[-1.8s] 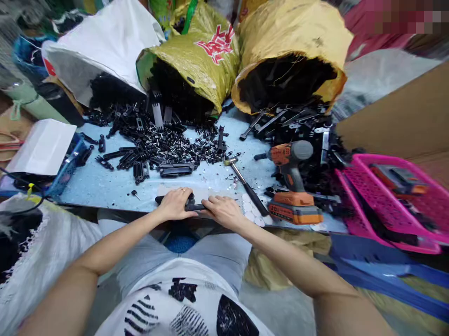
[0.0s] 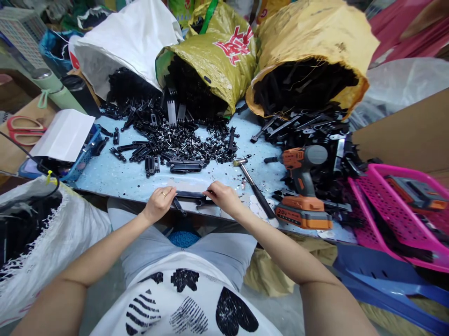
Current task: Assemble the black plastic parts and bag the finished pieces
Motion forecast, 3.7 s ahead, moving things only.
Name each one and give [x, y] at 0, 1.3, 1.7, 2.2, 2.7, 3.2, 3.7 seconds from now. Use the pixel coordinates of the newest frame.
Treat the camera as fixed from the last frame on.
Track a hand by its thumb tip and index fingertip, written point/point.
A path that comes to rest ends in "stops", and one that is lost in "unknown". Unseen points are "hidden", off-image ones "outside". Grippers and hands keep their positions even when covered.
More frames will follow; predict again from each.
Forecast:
black plastic folding stand: [189, 196] [187, 197] [187, 197] [185, 196] [211, 231] [197, 208] [198, 201]
left hand: [174, 195]/[177, 191] [188, 206]/[183, 204] [180, 204]/[179, 207] [187, 202]/[185, 199] [199, 223]/[194, 220] [190, 196]/[182, 203] [193, 192]/[183, 197]
right hand: [204, 192]/[208, 194] [200, 201]/[195, 186] [176, 203]/[169, 187] [184, 205]/[180, 190] [234, 235]/[234, 229] [212, 201]/[219, 210] [197, 209]/[200, 195]

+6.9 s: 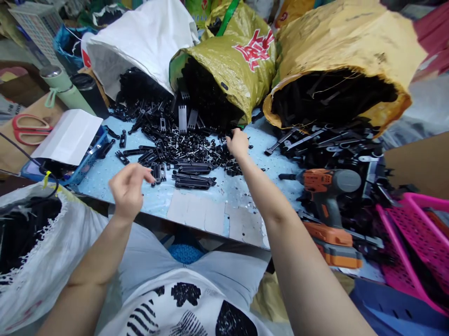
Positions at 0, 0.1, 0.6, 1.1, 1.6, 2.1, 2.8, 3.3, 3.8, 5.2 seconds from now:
black plastic stand base: hidden hidden [239, 140] [251, 150] [250, 157] [229, 183] [213, 214] [212, 208] [202, 213] [189, 210]
short black plastic leg: hidden hidden [146, 164] [187, 196] [189, 202] [188, 201] [201, 199] [203, 203] [188, 201] hidden
left hand: [139, 169]/[147, 176] [147, 164]/[147, 167] [151, 170]/[149, 171] [184, 202]/[183, 204] [186, 207]/[185, 209] [186, 207]/[185, 208] [199, 206]/[202, 193] [201, 211]/[204, 197] [189, 206]/[191, 190] [208, 227]/[203, 208]
right hand: [227, 137]/[231, 134] [234, 138]/[239, 134] [242, 144]/[244, 147] [247, 152]/[245, 149] [255, 158]/[245, 155] [232, 186]/[233, 174] [213, 201]/[206, 188] [207, 213]/[206, 192] [215, 184]/[209, 174] [215, 225]/[217, 220]

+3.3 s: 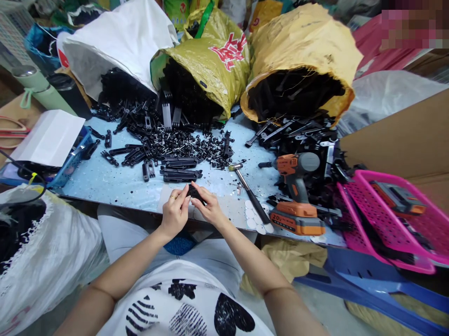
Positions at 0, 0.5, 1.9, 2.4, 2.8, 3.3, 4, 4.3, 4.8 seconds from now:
black plastic stand base: [197, 195] [189, 203] [177, 202] [184, 197] stops
short black plastic leg: [189, 191] [176, 192] hidden [174, 209] stops
left hand: [187, 199]/[190, 185] [177, 196]/[178, 181] [196, 214]/[191, 198] [195, 172]/[192, 165] [178, 148]/[178, 148] [165, 149]/[166, 148] [161, 194]/[164, 189] [165, 199]/[170, 191] [164, 200]/[171, 195]
right hand: [193, 199]/[191, 181] [200, 175]/[194, 166] [202, 211]/[204, 208] [207, 207]/[210, 202] [209, 201]/[210, 196] [213, 168]/[212, 166] [204, 196]/[199, 197] [203, 198]/[200, 201] [205, 208]/[199, 200]

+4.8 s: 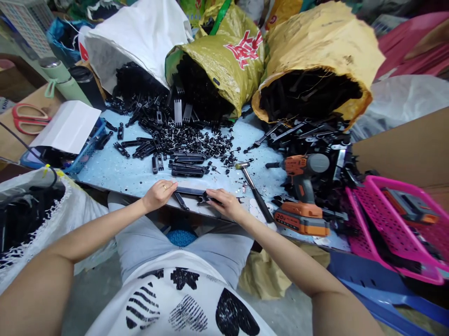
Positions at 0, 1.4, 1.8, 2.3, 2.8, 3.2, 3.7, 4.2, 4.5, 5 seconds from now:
black plastic folding stand: [188, 171] [188, 171] [188, 171] [188, 171] [181, 168] [182, 160] [182, 164] stops
black plastic stand base: [189, 191] [195, 193] [197, 197] [210, 267] [189, 197] [188, 175] [181, 170] stops
long black plastic arm: [214, 201] [223, 196] [225, 200] [234, 285] [202, 204] [198, 178] hidden hidden hidden hidden
black plastic stand base: hidden hidden hidden hidden hidden hidden [190, 111] [215, 197] [208, 192] [204, 186]
short black plastic leg: hidden hidden hidden hidden hidden hidden hidden [144, 163] [195, 183] [199, 180]
stack of black folded stands: [188, 160] [188, 160] [188, 160] [188, 160] [181, 159] [181, 153] [186, 153] stops
left hand: [173, 192]/[180, 187] [196, 182]/[186, 188] [198, 185]/[186, 190] [191, 257]/[202, 250] [195, 207]/[197, 194] [192, 182]/[194, 173] [138, 155]/[136, 150] [149, 165]/[143, 163] [191, 183]/[192, 178] [196, 185]/[199, 172]
right hand: [212, 202]/[206, 194] [199, 201]/[209, 190] [198, 207]/[204, 193] [228, 276]/[211, 261] [180, 170]/[183, 150] [177, 152]/[183, 142] [188, 117]/[195, 115] [216, 190]/[209, 182] [208, 180]/[203, 173] [203, 187]/[202, 171]

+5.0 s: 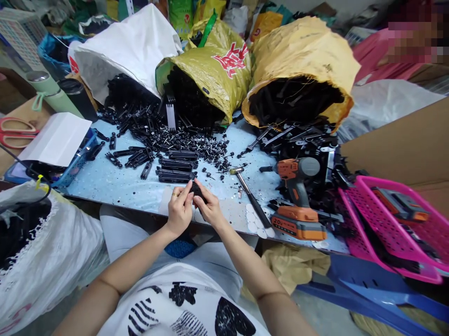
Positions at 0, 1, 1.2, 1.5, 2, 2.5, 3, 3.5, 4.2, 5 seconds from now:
black plastic stand base: [197, 194] [185, 199] [184, 199] [182, 199] [181, 199] [182, 198] [183, 200] [181, 201] [189, 200] [183, 200]
short black plastic leg: [192, 189] hidden hidden hidden hidden hidden hidden hidden [178, 212] [175, 210]
long black plastic arm: hidden hidden [212, 177] [207, 209] [208, 202] [213, 193] [206, 210] [201, 208] [214, 209] [208, 208]
left hand: [189, 194]/[191, 180] [180, 199]/[190, 193] [189, 202]/[192, 194] [192, 201]/[196, 196] [192, 200]/[194, 196] [193, 201]/[195, 197] [199, 211]/[197, 197] [198, 213]/[194, 196] [209, 172]/[210, 173] [160, 192]/[170, 193]
right hand: [196, 196]/[194, 178] [243, 133]/[239, 136] [211, 182]/[211, 179] [211, 214]/[208, 213] [215, 197]/[221, 194] [219, 199]/[223, 190] [205, 215]/[210, 211] [203, 212]/[209, 207] [219, 184]/[221, 181] [203, 201]/[200, 202]

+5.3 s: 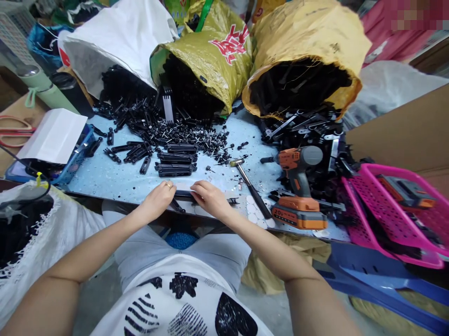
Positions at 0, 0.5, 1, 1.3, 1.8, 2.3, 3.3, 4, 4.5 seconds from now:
black plastic stand base: [183, 194] [180, 196] [180, 197] [179, 198] [179, 196] [189, 197] [194, 240] [188, 184] [179, 193]
long black plastic arm: [217, 201] [217, 202] [217, 207] [217, 210] [220, 212] [206, 202] [214, 252] [204, 186] hidden
left hand: [166, 192]/[174, 191] [179, 205]/[172, 211] [178, 203]/[174, 208] [176, 203]/[171, 208] [182, 202]/[177, 196] [199, 209]/[195, 195] [180, 224]/[203, 207] [205, 198]/[198, 177] [180, 204]/[178, 179]
right hand: [192, 193]/[187, 190] [171, 196]/[164, 185] [171, 198]/[164, 188] [170, 198]/[164, 186] [181, 209]/[178, 191] [206, 209]/[199, 198] [189, 220]/[181, 205] [239, 173]/[224, 174] [181, 204]/[183, 184]

